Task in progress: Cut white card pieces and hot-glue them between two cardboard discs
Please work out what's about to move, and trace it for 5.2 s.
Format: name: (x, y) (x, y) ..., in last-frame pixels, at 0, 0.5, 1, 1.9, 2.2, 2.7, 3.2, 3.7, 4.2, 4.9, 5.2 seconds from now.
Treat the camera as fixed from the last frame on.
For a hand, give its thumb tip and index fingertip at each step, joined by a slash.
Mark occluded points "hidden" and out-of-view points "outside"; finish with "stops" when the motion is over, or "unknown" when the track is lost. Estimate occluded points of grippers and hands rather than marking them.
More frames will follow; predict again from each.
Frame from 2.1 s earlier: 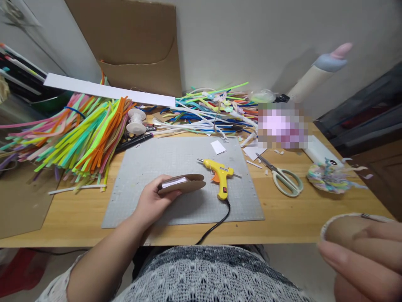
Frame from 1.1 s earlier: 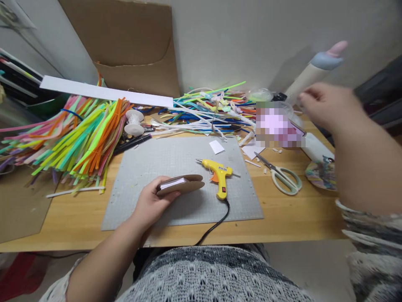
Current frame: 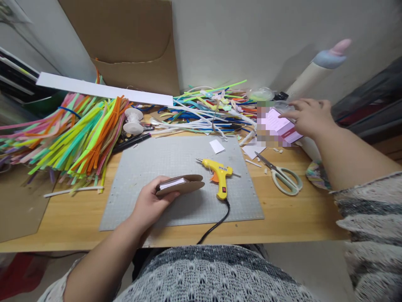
round layered cardboard disc with white card inside: (180, 185) (180, 185) (180, 184) (180, 184) (180, 184) (180, 184) (178, 183) (185, 183) (187, 178) stops
yellow hot glue gun: (220, 174) (220, 174) (220, 174) (220, 174) (220, 174) (220, 174) (220, 173) (231, 170) stops
left hand: (177, 191)/(175, 184) (178, 191)/(175, 184) (177, 192)/(175, 183) (178, 192)/(175, 183) (178, 192)/(174, 183) (178, 192)/(175, 184) (176, 191)/(173, 184) (182, 190)/(179, 178) (187, 183)/(184, 180) (180, 186)/(176, 173) (185, 187)/(183, 181)
right hand: (294, 119)/(281, 117) (292, 120)/(279, 114) (293, 120)/(282, 120) (297, 119)/(286, 122) (299, 120)/(287, 124) (282, 110)/(272, 112) (221, 200)/(214, 191) (206, 191)/(201, 166) (189, 185)/(186, 178) (191, 184)/(193, 172) (189, 188)/(189, 178)

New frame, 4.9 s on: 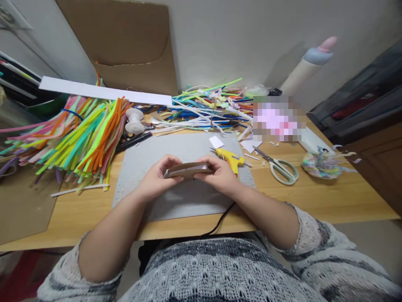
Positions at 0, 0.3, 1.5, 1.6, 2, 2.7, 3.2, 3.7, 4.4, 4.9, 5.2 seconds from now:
left hand: (183, 179)/(179, 167) (188, 180)/(186, 175) (188, 179)/(187, 172) (188, 179)/(187, 171) (188, 178)/(186, 174) (188, 179)/(186, 174) (188, 179)/(186, 174) (188, 179)/(188, 170) (185, 179)/(182, 171) (189, 184)/(184, 180) (188, 182)/(185, 173)
right hand: (194, 176)/(195, 166) (192, 181)/(191, 172) (228, 145)/(222, 134) (267, 112)/(261, 112) (288, 120)/(292, 118) (286, 121)/(289, 118) (287, 119)/(290, 118) (231, 139)/(227, 132) (195, 182)/(193, 166) (194, 185)/(193, 177) (196, 180)/(197, 166)

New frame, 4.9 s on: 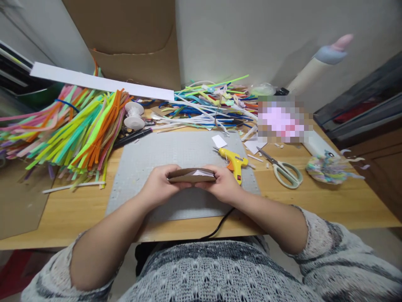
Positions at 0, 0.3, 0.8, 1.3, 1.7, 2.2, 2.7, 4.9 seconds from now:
left hand: (190, 185)/(185, 181) (190, 183)/(187, 173) (189, 185)/(186, 172) (192, 186)/(189, 179) (193, 183)/(187, 180) (190, 175)/(185, 161) (162, 153)/(157, 146) unknown
right hand: (196, 186)/(195, 178) (198, 182)/(200, 167) (197, 187)/(198, 167) (196, 189)/(194, 179) (193, 185)/(192, 176) (199, 173)/(199, 156) (180, 190)/(174, 163) (166, 185)/(160, 167)

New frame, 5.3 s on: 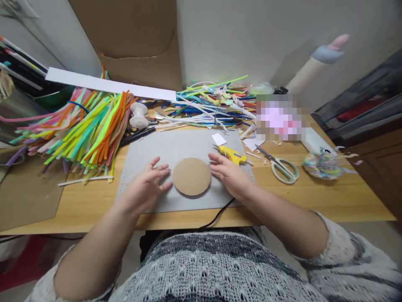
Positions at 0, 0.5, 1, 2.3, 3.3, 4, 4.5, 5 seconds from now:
round layered cardboard disc with white card inside: (192, 176) (193, 166) (190, 161) (189, 162) (191, 167) (185, 159) stops
left hand: (166, 169)/(162, 156) (177, 184)/(185, 178) (181, 156)/(182, 152) (183, 166)/(179, 159) (190, 172)/(185, 169) (181, 164)/(179, 160) stops
right hand: (209, 165)/(205, 154) (217, 158)/(210, 152) (201, 159)/(199, 143) (195, 174)/(201, 148) (197, 170)/(199, 155) (296, 119)/(304, 114) (286, 123)/(293, 126) (290, 119)/(297, 120)

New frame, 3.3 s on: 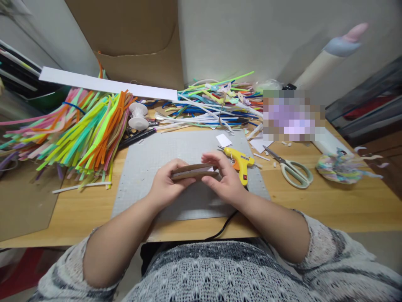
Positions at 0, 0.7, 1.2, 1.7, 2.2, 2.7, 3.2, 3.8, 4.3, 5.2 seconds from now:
round layered cardboard disc with white card inside: (195, 172) (189, 163) stops
left hand: (195, 178)/(189, 175) (184, 169)/(182, 165) (185, 169)/(182, 165) (186, 171)/(184, 166) (185, 171)/(184, 166) (185, 171)/(184, 166) (186, 171)/(185, 166) (186, 171)/(185, 167) (186, 171)/(185, 167) (184, 170)/(182, 163)
right hand: (203, 177)/(204, 159) (309, 117)/(318, 112) (296, 122)/(305, 125) (301, 118)/(309, 118) (300, 113)/(290, 107) (290, 108)/(285, 104) (294, 110)/(287, 107) (300, 105)/(294, 109) (305, 108)/(295, 112) (205, 173)/(199, 147)

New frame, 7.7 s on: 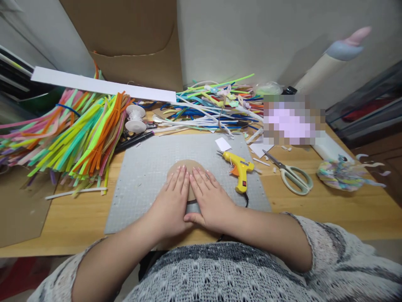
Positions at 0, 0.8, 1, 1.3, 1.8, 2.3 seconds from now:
left hand: (192, 216)/(190, 175) (194, 204)/(189, 168) (182, 185)/(186, 172) (178, 194)/(186, 186) (181, 196)/(188, 190) (168, 176)/(173, 164)
right hand: (182, 218)/(189, 176) (207, 180)/(196, 168) (210, 181)/(199, 167) (190, 212)/(191, 184) (189, 211)/(191, 184) (200, 194)/(193, 182)

